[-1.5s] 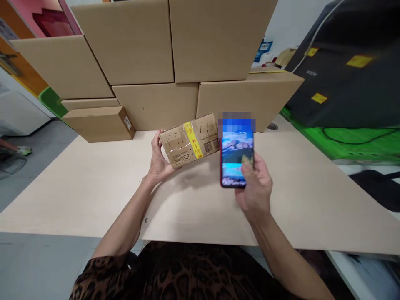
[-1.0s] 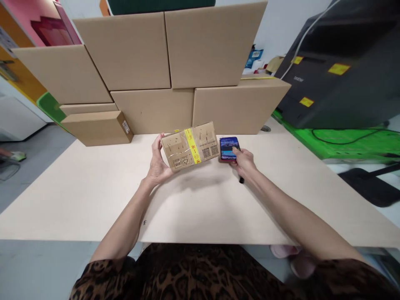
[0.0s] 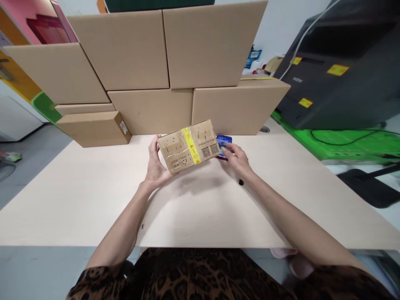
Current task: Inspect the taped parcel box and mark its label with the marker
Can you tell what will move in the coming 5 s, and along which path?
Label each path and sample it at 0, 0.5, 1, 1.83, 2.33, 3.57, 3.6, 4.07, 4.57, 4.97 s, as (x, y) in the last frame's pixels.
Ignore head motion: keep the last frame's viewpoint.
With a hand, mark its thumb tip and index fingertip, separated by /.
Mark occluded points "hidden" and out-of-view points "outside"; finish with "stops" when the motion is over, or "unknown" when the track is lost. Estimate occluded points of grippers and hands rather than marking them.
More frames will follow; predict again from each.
cardboard parcel with yellow tape: (189, 147) (186, 148) (188, 153) (192, 169) (199, 159) (194, 161) (193, 161) (200, 157) (191, 138) (175, 141)
left hand: (186, 176)/(158, 136) (185, 177)/(190, 168) (161, 151)/(156, 137) (147, 149)/(163, 150) (152, 162)/(163, 146) (162, 151)/(165, 147) (164, 153)/(164, 147) (174, 169)/(164, 147) (170, 158)/(153, 143) (173, 152)/(171, 149)
right hand: (220, 148)/(223, 147) (219, 141)/(207, 148) (221, 159)/(220, 141) (207, 202)/(229, 170) (234, 146)/(215, 142) (205, 184)/(223, 139) (205, 185)/(224, 139) (235, 146)/(219, 142) (207, 164)/(219, 141) (182, 198)/(180, 173)

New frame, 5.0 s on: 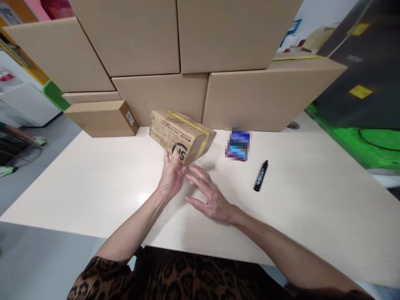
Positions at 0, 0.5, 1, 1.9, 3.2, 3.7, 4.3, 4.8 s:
cardboard parcel with yellow tape: (182, 137) (174, 141) (205, 143) (190, 152) (179, 136) (187, 153) (188, 124) (187, 135)
left hand: (179, 151)/(178, 145) (166, 142)/(173, 149) (187, 173)/(182, 143) (138, 140)/(155, 138) (133, 151)/(162, 133) (161, 153)/(164, 133) (158, 163)/(157, 136) (166, 153)/(159, 131)
right hand: (187, 199)/(186, 174) (195, 135)/(198, 129) (217, 141)/(212, 134) (203, 168)/(207, 164) (196, 176)/(213, 124) (201, 162)/(204, 143) (220, 139)/(206, 131) (214, 148)/(212, 128)

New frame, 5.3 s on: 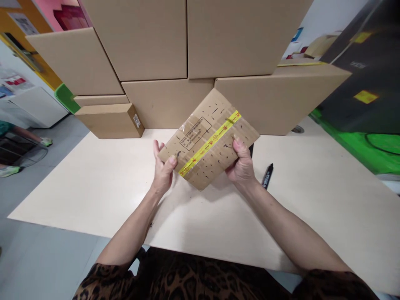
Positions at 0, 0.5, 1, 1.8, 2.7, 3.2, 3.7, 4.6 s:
cardboard parcel with yellow tape: (209, 138) (204, 129) (220, 147) (201, 144) (197, 153) (203, 147) (205, 152) (201, 149)
left hand: (176, 158)/(156, 135) (188, 171)/(143, 130) (192, 180)/(171, 138) (158, 150)/(163, 133) (168, 152)/(173, 141) (185, 177)/(163, 133) unknown
right hand: (235, 138)/(231, 133) (253, 128)/(236, 125) (254, 123)/(241, 129) (241, 130)/(225, 121) (221, 150)/(221, 126) (257, 129)/(225, 127) (227, 144)/(222, 135) (216, 156)/(230, 135)

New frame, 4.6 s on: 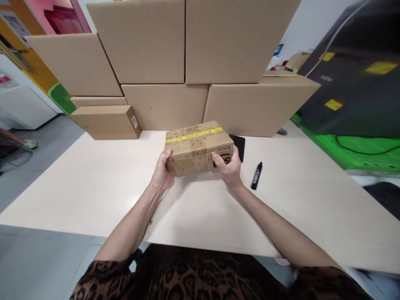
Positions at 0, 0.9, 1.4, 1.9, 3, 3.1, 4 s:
cardboard parcel with yellow tape: (198, 148) (195, 133) (208, 137) (207, 152) hidden hidden (218, 152)
left hand: (172, 149)/(177, 146) (169, 151)/(174, 146) (181, 160)/(176, 135) (168, 145)/(174, 142) (256, 229)/(264, 168) (237, 210)/(242, 150) (197, 157)/(175, 123)
right hand: (212, 155)/(225, 136) (196, 153)/(198, 132) (235, 145)/(226, 136) (216, 181)/(243, 142) unknown

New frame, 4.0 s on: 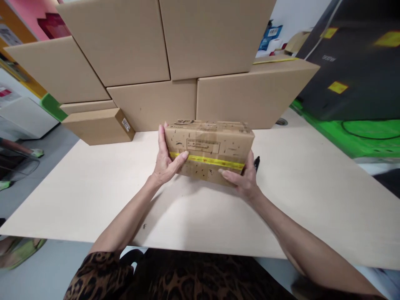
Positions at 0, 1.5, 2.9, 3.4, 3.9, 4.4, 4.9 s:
cardboard parcel with yellow tape: (208, 151) (214, 148) (206, 141) (197, 145) (205, 163) (204, 162) (220, 151)
left hand: (187, 158)/(161, 125) (172, 149)/(183, 148) (190, 160)/(169, 138) (191, 158)/(173, 134) (189, 157)/(180, 131) (230, 213)/(226, 161) (204, 175)/(200, 146)
right hand: (221, 173)/(239, 141) (233, 177)/(246, 137) (226, 164)/(227, 152) (227, 159)/(230, 142) (221, 163)/(219, 148) (220, 164)/(221, 148) (235, 153)/(223, 147)

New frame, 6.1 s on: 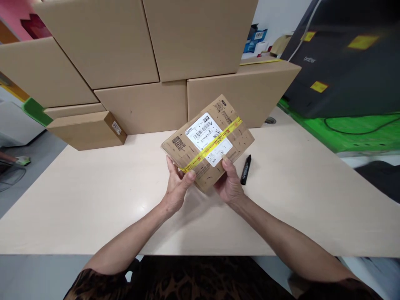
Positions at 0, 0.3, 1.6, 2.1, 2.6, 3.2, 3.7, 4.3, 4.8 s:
cardboard parcel with yellow tape: (208, 142) (207, 142) (208, 150) (213, 165) (208, 165) (212, 162) (211, 149) (185, 161) (205, 141)
left hand: (196, 169)/(179, 146) (197, 172)/(173, 143) (166, 152)/(171, 136) (177, 176)/(172, 140) (166, 154)/(174, 147) (177, 174)/(167, 138) (167, 159)/(161, 137) (154, 142)/(159, 140) (166, 148)/(163, 140)
right hand: (224, 156)/(218, 142) (229, 149)/(226, 138) (253, 156)/(241, 134) (246, 151)/(244, 133) (233, 200)/(241, 144) (262, 143)/(237, 139) (236, 157)/(245, 138) (212, 173)/(206, 147) (217, 155)/(213, 146)

